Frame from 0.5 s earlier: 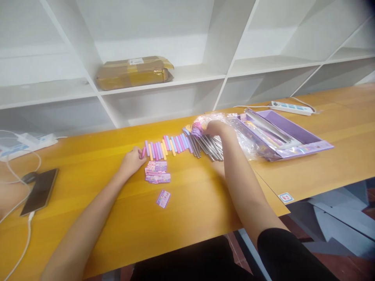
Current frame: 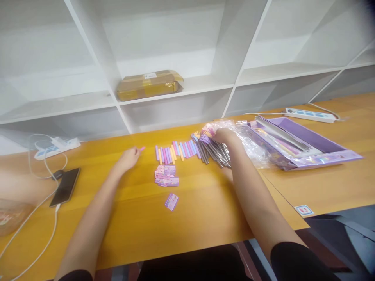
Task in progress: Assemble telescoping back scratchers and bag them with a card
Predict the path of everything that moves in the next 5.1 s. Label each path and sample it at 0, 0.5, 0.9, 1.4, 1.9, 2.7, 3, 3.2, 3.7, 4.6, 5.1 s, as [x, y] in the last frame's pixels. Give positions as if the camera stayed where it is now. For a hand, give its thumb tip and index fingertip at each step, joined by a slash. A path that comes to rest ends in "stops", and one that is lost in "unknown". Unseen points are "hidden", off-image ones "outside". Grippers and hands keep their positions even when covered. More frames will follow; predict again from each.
pink handle sleeve: [139, 151] [136, 138] [139, 141] [137, 146] [135, 144] [135, 144] [137, 145] [138, 146] [137, 148] [126, 155] [127, 156]
telescoping metal rod with pink claw: hidden hidden [202, 117] [187, 123] [185, 124] [182, 134] [183, 134] [185, 134] [181, 136] [173, 140] [172, 142]
left hand: [142, 150]/[139, 156] [136, 140]/[141, 136] [138, 144]/[146, 138] [138, 148]/[146, 143] [132, 147]/[143, 139] [130, 149]/[142, 141] [132, 151]/[144, 141] [133, 152]/[145, 141] [135, 153]/[145, 145] [112, 150]/[122, 153] [111, 151]/[122, 156]

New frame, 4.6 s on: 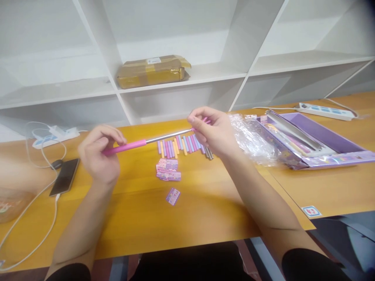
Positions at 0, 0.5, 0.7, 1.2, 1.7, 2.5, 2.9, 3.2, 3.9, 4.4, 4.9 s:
pink handle sleeve: [125, 148] [126, 149] [131, 149] [132, 151] [134, 152] [143, 143] [135, 140] [129, 141] [117, 142] [81, 128] [63, 126]
telescoping metal rod with pink claw: [178, 133] [178, 135] [178, 137] [175, 143] [174, 146] [178, 137] [164, 133] [160, 139] [159, 140] [160, 118] [173, 110]
left hand: [109, 141]/[121, 145] [108, 143]/[120, 149] [116, 143]/[125, 150] [116, 141]/[125, 152] [119, 141]/[129, 152] [133, 139]/[140, 138] [144, 143]/[146, 141] [142, 144]/[144, 145] [135, 142]/[138, 147] [108, 130]/[106, 135] [93, 129]/[89, 131]
right hand: [187, 118]/[191, 122] [184, 119]/[186, 125] [180, 122]/[183, 128] [171, 130]/[174, 138] [168, 133]/[171, 141] [173, 125]/[175, 132] [170, 140]/[167, 131] [171, 139]/[167, 139] [175, 137]/[167, 138] [213, 108]/[204, 111] [250, 94]/[242, 97]

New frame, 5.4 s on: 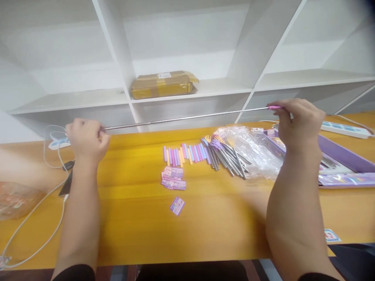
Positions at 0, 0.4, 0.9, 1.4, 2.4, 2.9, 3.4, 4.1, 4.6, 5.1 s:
pink handle sleeve: [88, 130] [91, 128] [85, 130] [91, 128] [111, 128] [111, 128] [112, 128] [134, 135] [130, 137] [139, 143]
telescoping metal rod with pink claw: [189, 118] [188, 118] [179, 118] [183, 117] [184, 118] [187, 118] [182, 119] [178, 129] [178, 131] [178, 139]
left hand: [103, 134]/[102, 134] [101, 131]/[100, 131] [91, 130]/[86, 130] [96, 130]/[101, 131] [115, 129]/[119, 129] [117, 130]/[122, 128] [119, 130]/[124, 129] [141, 136]/[144, 135] [140, 137]/[146, 136] [151, 143]/[156, 142]
right hand: [276, 106]/[266, 106] [273, 108]/[267, 106] [267, 110]/[255, 108] [268, 108]/[258, 109] [253, 108]/[243, 110] [257, 108]/[246, 110] [243, 112]/[233, 114] [223, 125]/[207, 125] [223, 126]/[205, 127] [211, 135]/[196, 136]

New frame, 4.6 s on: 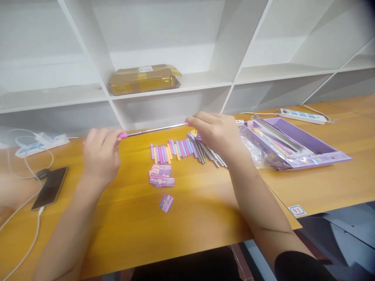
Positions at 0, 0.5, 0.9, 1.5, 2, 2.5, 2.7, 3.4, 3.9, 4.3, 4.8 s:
pink handle sleeve: [107, 138] [117, 144] [119, 147] [125, 149] [117, 150] [114, 151] [113, 151] [71, 137] [24, 134] [31, 136] [45, 132]
telescoping metal rod with pink claw: [159, 129] [160, 137] [161, 139] [160, 144] [154, 148] [152, 152] [151, 152] [147, 131] [153, 119] [157, 115] [158, 116]
left hand: [119, 138]/[126, 136] [131, 143]/[137, 142] [132, 146]/[139, 143] [138, 149]/[145, 147] [141, 152]/[144, 150] [135, 155]/[140, 156] [134, 154]/[140, 158] [99, 138]/[102, 143] [63, 136]/[57, 138] [67, 134]/[66, 136] [71, 133]/[69, 135]
right hand: [204, 122]/[188, 123] [192, 131]/[178, 133] [193, 134]/[178, 137] [183, 140]/[173, 145] [177, 146]/[167, 149] [163, 151]/[164, 155] [162, 152]/[163, 155] [191, 124]/[185, 128] [237, 102]/[233, 109] [236, 101]/[229, 104] [235, 105]/[228, 107]

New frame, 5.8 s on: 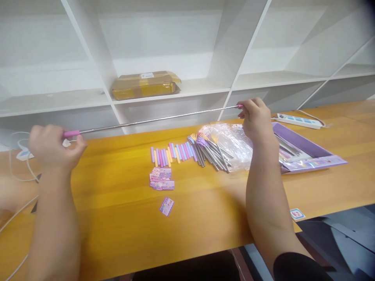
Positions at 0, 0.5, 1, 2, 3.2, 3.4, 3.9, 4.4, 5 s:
pink handle sleeve: [64, 134] [90, 135] [97, 135] [108, 141] [120, 148] [122, 149] [131, 150] [142, 152] [119, 157]
telescoping metal rod with pink claw: [162, 118] [167, 120] [167, 121] [160, 130] [159, 140] [159, 142] [160, 146] [164, 142] [154, 152]
left hand: [81, 138]/[63, 142] [105, 136]/[96, 141] [112, 137]/[105, 140] [121, 138]/[123, 136] [133, 146]/[137, 144] [134, 147]/[138, 145] [145, 150]/[144, 149] [146, 151]/[145, 153] [139, 157]/[141, 161]
right hand: [244, 105]/[234, 108] [229, 115]/[218, 111] [225, 115]/[212, 112] [208, 131]/[187, 124] [194, 139]/[174, 138] [190, 141]/[172, 140] [179, 145]/[169, 147] [174, 140]/[177, 142] [163, 150]/[163, 153]

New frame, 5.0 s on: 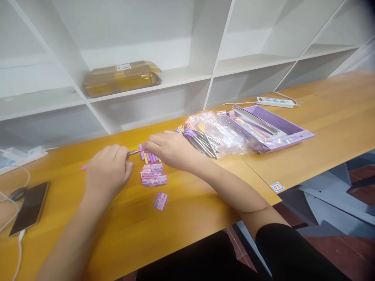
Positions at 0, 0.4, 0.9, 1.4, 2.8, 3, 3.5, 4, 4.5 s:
pink handle sleeve: [98, 162] [91, 162] [49, 156] [27, 153] [23, 145] [22, 145] [19, 146] [37, 149] [38, 149]
telescoping metal rod with pink claw: [138, 151] [136, 153] [128, 139] [131, 129] [152, 113] [152, 112] [146, 114] [149, 118] [143, 120]
left hand: [123, 158]/[126, 162] [119, 158]/[121, 164] [88, 151]/[88, 158] [70, 148]/[70, 153] [48, 147]/[44, 148] [48, 146]/[41, 148] [45, 145]/[38, 152] [72, 147]/[59, 152] [72, 148]/[58, 151]
right hand: [147, 148]/[148, 150] [147, 148]/[145, 153] [160, 129]/[157, 134] [177, 116]/[173, 118] [219, 97]/[217, 100] [220, 97]/[218, 101] [215, 98]/[219, 101] [205, 103]/[210, 105] [202, 103]/[204, 108]

